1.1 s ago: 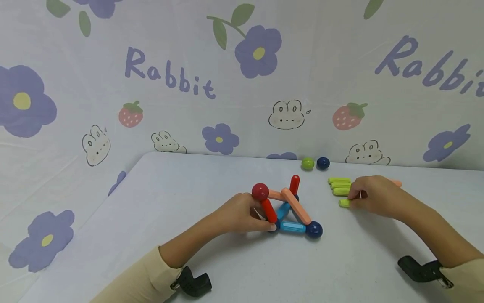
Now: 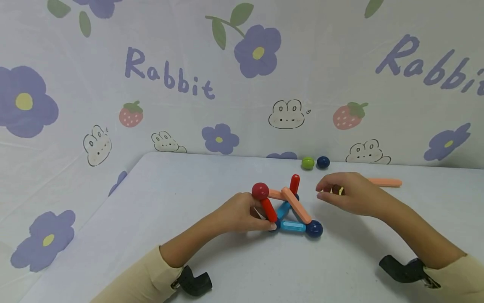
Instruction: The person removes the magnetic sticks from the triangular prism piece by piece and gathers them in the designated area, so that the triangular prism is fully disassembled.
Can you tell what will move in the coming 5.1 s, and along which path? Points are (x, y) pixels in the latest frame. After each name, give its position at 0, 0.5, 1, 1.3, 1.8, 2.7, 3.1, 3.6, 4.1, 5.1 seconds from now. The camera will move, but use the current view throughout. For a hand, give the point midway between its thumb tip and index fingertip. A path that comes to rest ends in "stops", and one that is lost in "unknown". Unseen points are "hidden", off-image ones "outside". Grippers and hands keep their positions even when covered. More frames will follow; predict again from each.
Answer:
long orange magnetic stick: (296, 206) (299, 206) (339, 216) (342, 223) (345, 228) (378, 216) (387, 203) (383, 191) (383, 189) (386, 188)
right hand: (314, 192) (290, 191) (329, 213) (329, 222) (330, 226) (363, 213) (373, 199) (372, 189) (371, 186) (279, 212)

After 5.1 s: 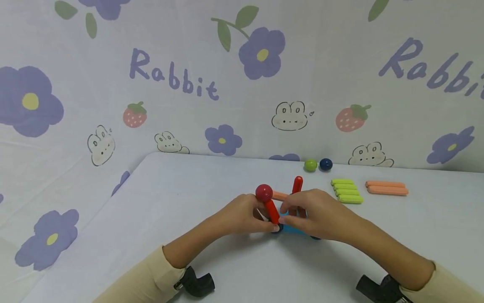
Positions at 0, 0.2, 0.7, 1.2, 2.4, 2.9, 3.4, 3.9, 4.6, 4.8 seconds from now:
short red magnetic stick: (297, 185) (297, 185) (303, 188) (308, 191) (349, 212) (353, 205) (350, 203) (346, 203) stops
red magnetic ball: (264, 194) (264, 194) (264, 194) (264, 194) (264, 194) (264, 194) (264, 194) (264, 194) (272, 201) (272, 200)
right hand: (282, 214) (279, 213) (289, 196) (305, 191) (347, 210) (350, 202) (345, 201) (318, 198) (269, 201) (270, 194)

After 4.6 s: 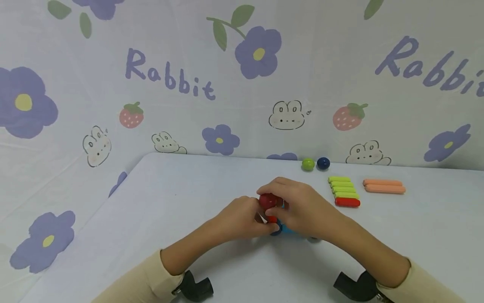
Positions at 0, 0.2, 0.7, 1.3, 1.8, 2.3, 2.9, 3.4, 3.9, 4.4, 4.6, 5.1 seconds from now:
red magnetic ball: (268, 201) (269, 200) (291, 149) (293, 155) (292, 158) stops
long orange magnetic stick: (281, 199) (281, 199) (281, 199) (281, 199) (281, 199) (281, 199) (281, 199) (292, 191) (317, 196) (320, 207) (325, 211) (356, 224)
right hand: (266, 201) (267, 194) (288, 148) (291, 156) (290, 159) (291, 160) (280, 172) (283, 189) (316, 195) (318, 206) (322, 211) (354, 224)

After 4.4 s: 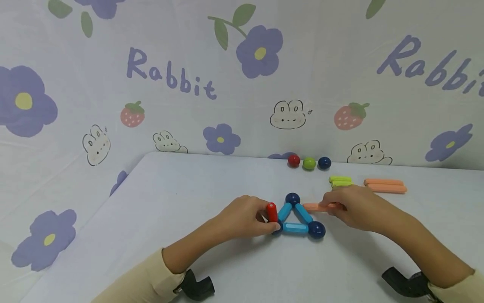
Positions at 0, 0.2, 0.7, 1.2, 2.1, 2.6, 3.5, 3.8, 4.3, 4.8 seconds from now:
long orange magnetic stick: (321, 207) (326, 210) (357, 224) (389, 220) (388, 194) (388, 194) (395, 194) stops
short red magnetic stick: (272, 212) (272, 212) (272, 212) (272, 212) (272, 212) (272, 212) (273, 213) (276, 216) (328, 216) (348, 225)
right hand: (319, 206) (323, 211) (355, 223) (387, 216) (385, 194) (381, 192) (273, 211) (275, 213) (316, 212) (340, 217)

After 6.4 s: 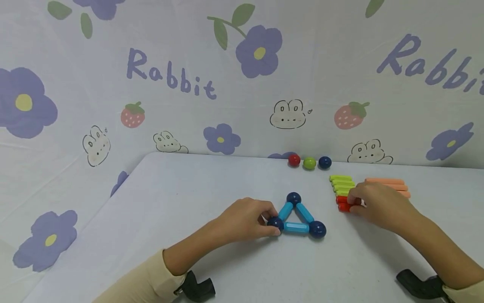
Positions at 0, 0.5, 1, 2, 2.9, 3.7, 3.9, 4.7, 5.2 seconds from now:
dark blue magnetic ball: (318, 230) (318, 230) (318, 230) (325, 235) (332, 221) (296, 167) (289, 160) (280, 158) (279, 160)
right hand: (344, 205) (343, 204) (322, 214) (311, 234) (324, 220) (293, 167) (286, 161) (278, 159) (284, 165)

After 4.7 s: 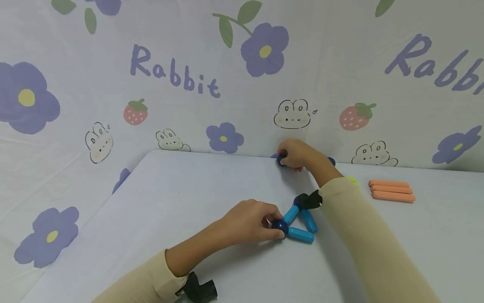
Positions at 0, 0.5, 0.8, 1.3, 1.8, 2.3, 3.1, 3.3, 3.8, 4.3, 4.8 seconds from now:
short light blue magnetic stick: (309, 221) (309, 221) (311, 222) (317, 226) (342, 232) (349, 222) (355, 216) (351, 214) (356, 215) (361, 216) (361, 216)
right hand: (281, 159) (287, 166) (303, 205) (310, 217) (336, 225) (344, 219) (351, 214) (341, 215) (304, 226) (293, 222) (295, 228)

